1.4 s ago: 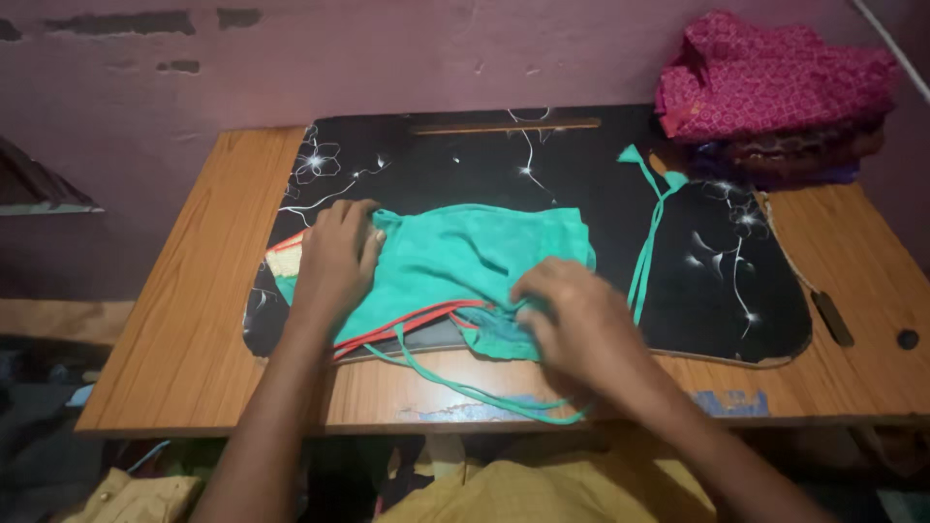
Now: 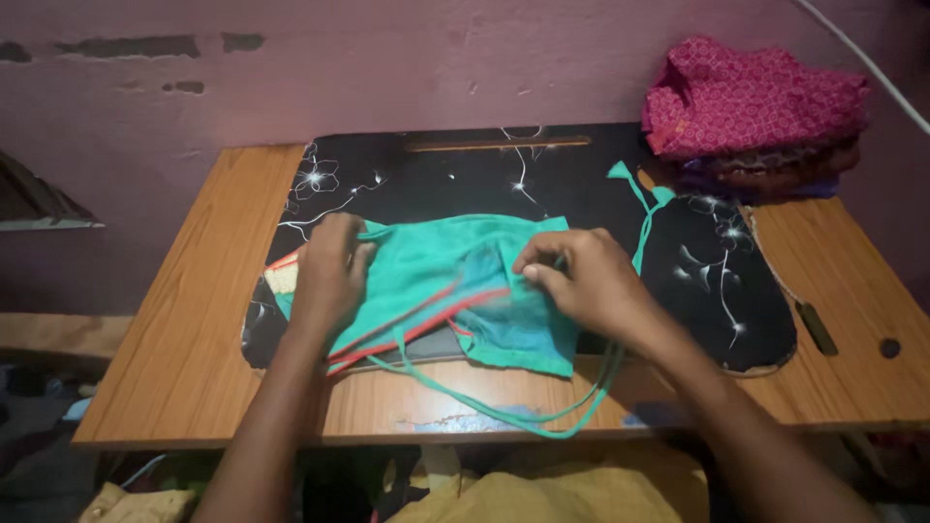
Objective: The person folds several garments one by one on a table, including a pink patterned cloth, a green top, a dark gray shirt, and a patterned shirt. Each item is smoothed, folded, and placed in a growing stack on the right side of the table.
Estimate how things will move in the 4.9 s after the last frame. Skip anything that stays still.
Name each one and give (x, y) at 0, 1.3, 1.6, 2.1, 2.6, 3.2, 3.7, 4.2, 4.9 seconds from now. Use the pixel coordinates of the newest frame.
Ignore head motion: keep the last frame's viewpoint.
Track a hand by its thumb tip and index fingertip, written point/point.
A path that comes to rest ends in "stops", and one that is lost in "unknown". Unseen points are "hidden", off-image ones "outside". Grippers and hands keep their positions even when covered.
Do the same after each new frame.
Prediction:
green blouse with ties: (436, 283) (392, 270) (427, 248) (444, 243) (441, 227) (441, 200) (480, 192) (510, 275) (533, 285)
left hand: (371, 246)/(359, 228) (232, 195)/(214, 185) (320, 250)/(300, 215) (460, 355)/(452, 269) (355, 286)/(371, 266) (319, 271)/(325, 245) (276, 196)/(294, 192) (474, 156)/(478, 129) (511, 182)/(534, 129)
right hand: (524, 270)/(518, 267) (490, 239)/(474, 217) (538, 230)/(537, 195) (629, 228)/(631, 190) (624, 208)/(621, 196) (607, 152)/(595, 114) (615, 141)/(616, 126) (498, 180)/(498, 147) (515, 162)/(515, 141)

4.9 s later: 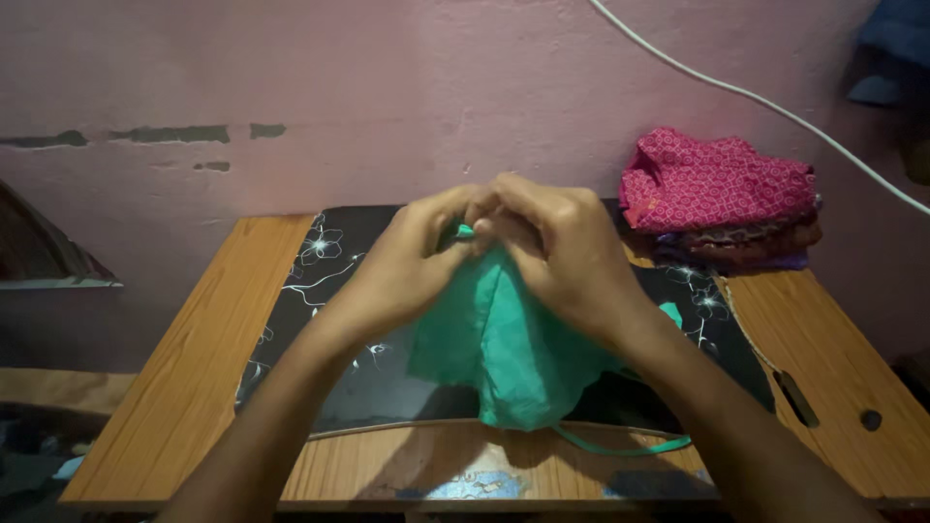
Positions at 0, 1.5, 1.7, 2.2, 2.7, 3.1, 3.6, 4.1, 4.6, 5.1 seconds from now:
green blouse with ties: (501, 334) (407, 255) (405, 257) (456, 195) (460, 331) (472, 328) (448, 280) (465, 298) (471, 287) (478, 285)
left hand: (483, 242)/(503, 197) (292, 180)/(330, 170) (289, 196)/(321, 181) (294, 245)/(305, 254) (427, 356)/(419, 327) (466, 347)/(468, 304) (506, 331)/(501, 288) (407, 345)/(442, 311) (415, 302)/(409, 301) (438, 322)/(421, 311)
right hand: (483, 226)/(483, 208) (534, 277)/(519, 239) (545, 278)/(543, 253) (579, 224)/(570, 218) (533, 316)/(522, 284) (517, 324)/(520, 284) (552, 312)/(562, 306) (512, 413)/(482, 366) (527, 300)/(512, 307) (533, 274)/(529, 282)

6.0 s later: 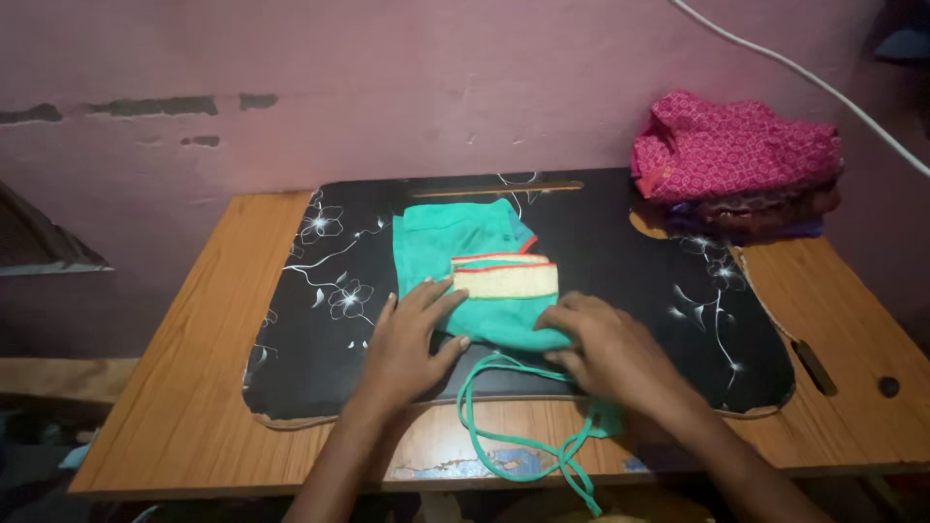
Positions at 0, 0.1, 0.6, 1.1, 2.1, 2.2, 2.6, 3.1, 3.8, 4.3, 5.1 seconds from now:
green blouse with ties: (477, 276) (474, 276) (472, 283) (473, 249) (878, 9) (756, 50) (702, 142) (728, 142) (709, 155) (705, 145) (705, 145)
left hand: (465, 344)/(463, 291) (463, 345)/(461, 292) (449, 306)/(430, 279) (437, 270)/(380, 236) (411, 182)/(430, 174) (430, 195)/(437, 185) (457, 293)/(447, 262) (454, 295)/(445, 264) (453, 294)/(444, 262) (455, 295)/(446, 264) (167, 373)/(116, 357)
right hand: (545, 363)/(535, 326) (554, 349)/(544, 320) (512, 260)/(509, 201) (507, 275)/(497, 252) (801, 97)/(841, 63) (766, 136)/(776, 93) (727, 155)/(698, 140) (747, 194)/(735, 126) (727, 163)/(742, 133) (564, 192)/(563, 151) (433, 303)/(431, 261)

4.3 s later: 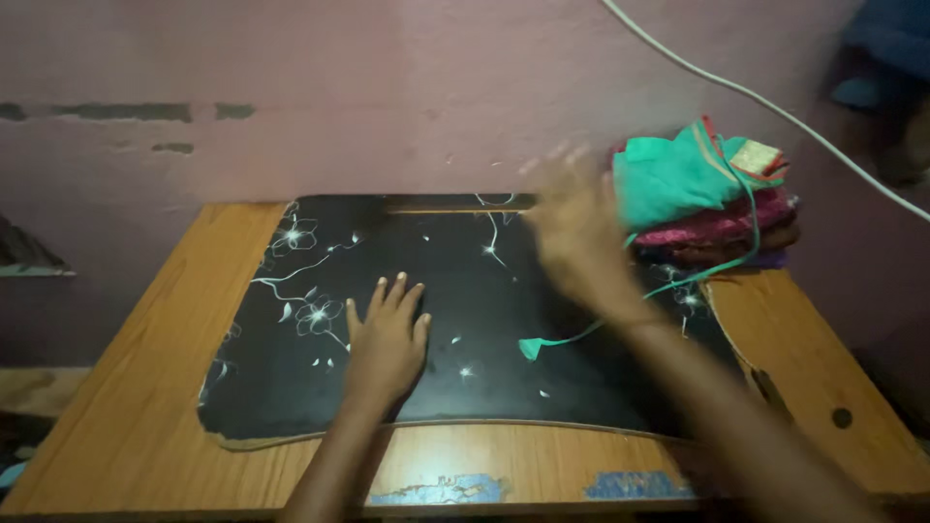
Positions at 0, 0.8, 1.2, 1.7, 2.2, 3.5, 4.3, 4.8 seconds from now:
dark gray blouse: hidden outside outside outside (238, 319) (370, 271) (383, 225) (398, 268)
left hand: (425, 317)/(417, 285) (119, 396)/(64, 379) outside outside (385, 280)/(375, 255) (280, 215)/(286, 203) (229, 170)/(204, 171) (244, 257)/(235, 246)
right hand: (534, 218)/(533, 178) (403, 325)/(404, 282) (377, 321)/(381, 280) (379, 321)/(380, 282) (387, 306)/(393, 278) (534, 153)/(554, 122) (534, 158)/(551, 159) (573, 142)/(565, 128)

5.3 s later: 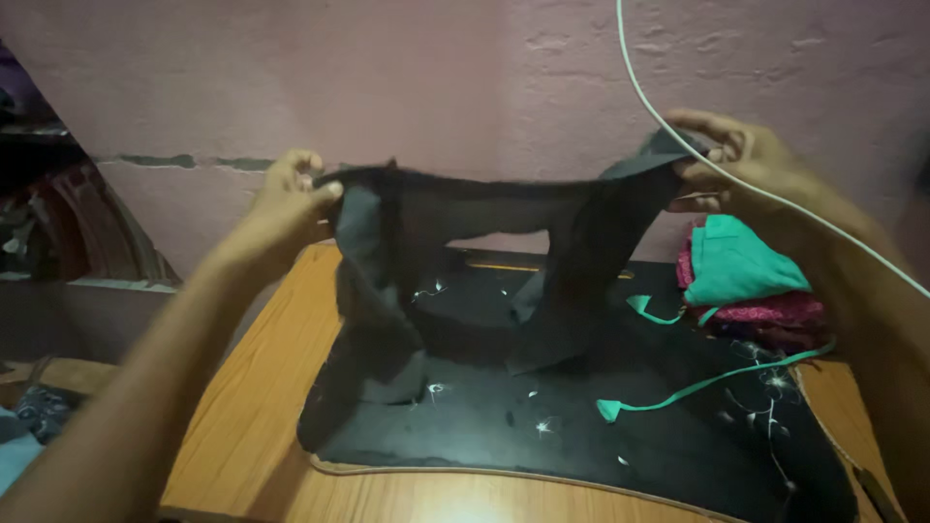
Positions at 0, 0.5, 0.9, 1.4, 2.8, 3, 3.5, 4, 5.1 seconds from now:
dark gray blouse: (487, 225) (492, 263) (517, 308) (516, 330) (511, 256) (511, 341) (511, 338) (511, 345) (505, 347)
left hand: (341, 187)/(332, 171) (355, 172)/(334, 161) (511, 221)/(512, 199) (504, 239)/(517, 208) (408, 309)/(442, 278) (432, 428)/(448, 390) (513, 356)/(517, 317) (509, 358)/(511, 318) (473, 406)/(472, 388)
right hand: (680, 176)/(668, 142) (657, 169)/(674, 180) (533, 219)/(543, 212) (531, 247)/(527, 195) (660, 312)/(640, 295) (678, 395)/(632, 368) (521, 339)/(531, 297) (586, 364)/(583, 319) (612, 393)/(591, 363)

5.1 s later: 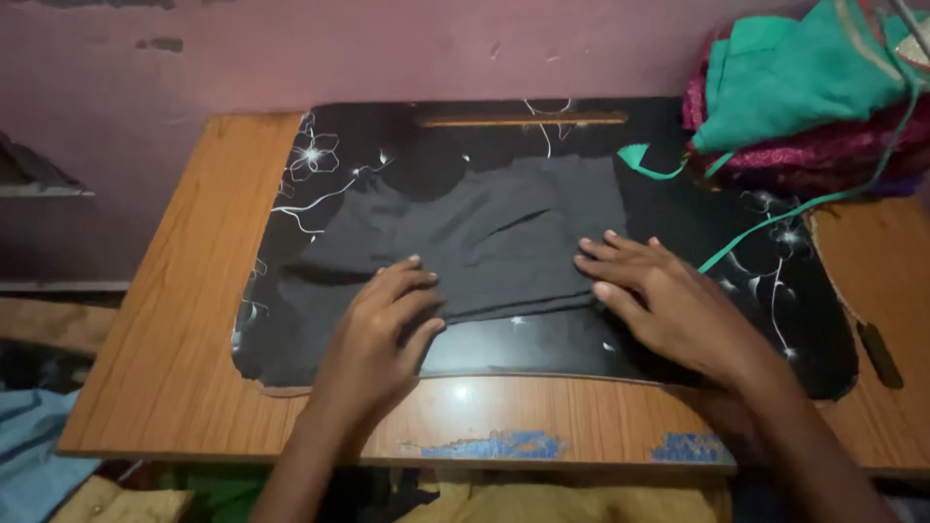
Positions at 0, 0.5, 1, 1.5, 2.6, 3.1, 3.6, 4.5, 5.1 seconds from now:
dark gray blouse: (472, 247) (465, 253) (465, 235) (460, 248) (483, 236) (452, 251) (479, 236) (505, 255) (496, 235)
left hand: (439, 323)/(436, 302) (427, 324)/(419, 297) (406, 269)/(391, 226) (400, 258)/(371, 260) (385, 269)/(373, 225) (371, 315)/(368, 302) (385, 326)/(350, 277) (441, 370)/(406, 257) (456, 278)/(428, 226)
right hand: (603, 286)/(577, 253) (512, 229)/(513, 180) (517, 223)/(526, 176) (520, 218)/(528, 169) (412, 365)/(378, 285) (448, 366)/(415, 361) (472, 261)/(480, 270) (498, 341)/(457, 284) (464, 303)/(465, 221)

